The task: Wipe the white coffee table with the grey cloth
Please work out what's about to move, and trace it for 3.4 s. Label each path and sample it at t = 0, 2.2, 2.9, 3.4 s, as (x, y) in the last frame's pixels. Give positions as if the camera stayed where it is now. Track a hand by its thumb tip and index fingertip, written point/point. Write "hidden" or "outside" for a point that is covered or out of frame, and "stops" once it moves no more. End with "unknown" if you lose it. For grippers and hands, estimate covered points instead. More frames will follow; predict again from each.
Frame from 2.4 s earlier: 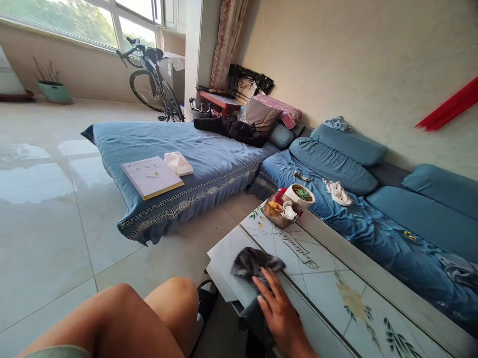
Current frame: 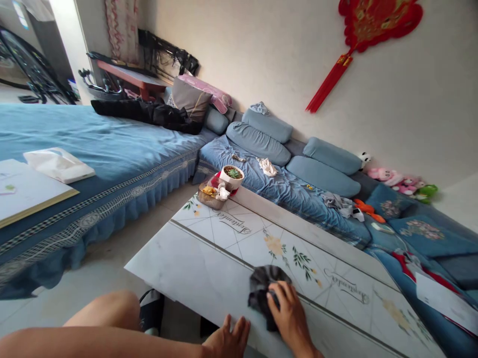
grey cloth: (266, 288) (331, 287) (283, 304) (225, 298)
left hand: (243, 341)/(249, 331) outside/(238, 347) outside/(231, 355) unknown
right hand: (268, 291)/(267, 285) (333, 286)/(329, 290) (286, 309)/(288, 310) (225, 301)/(230, 300)

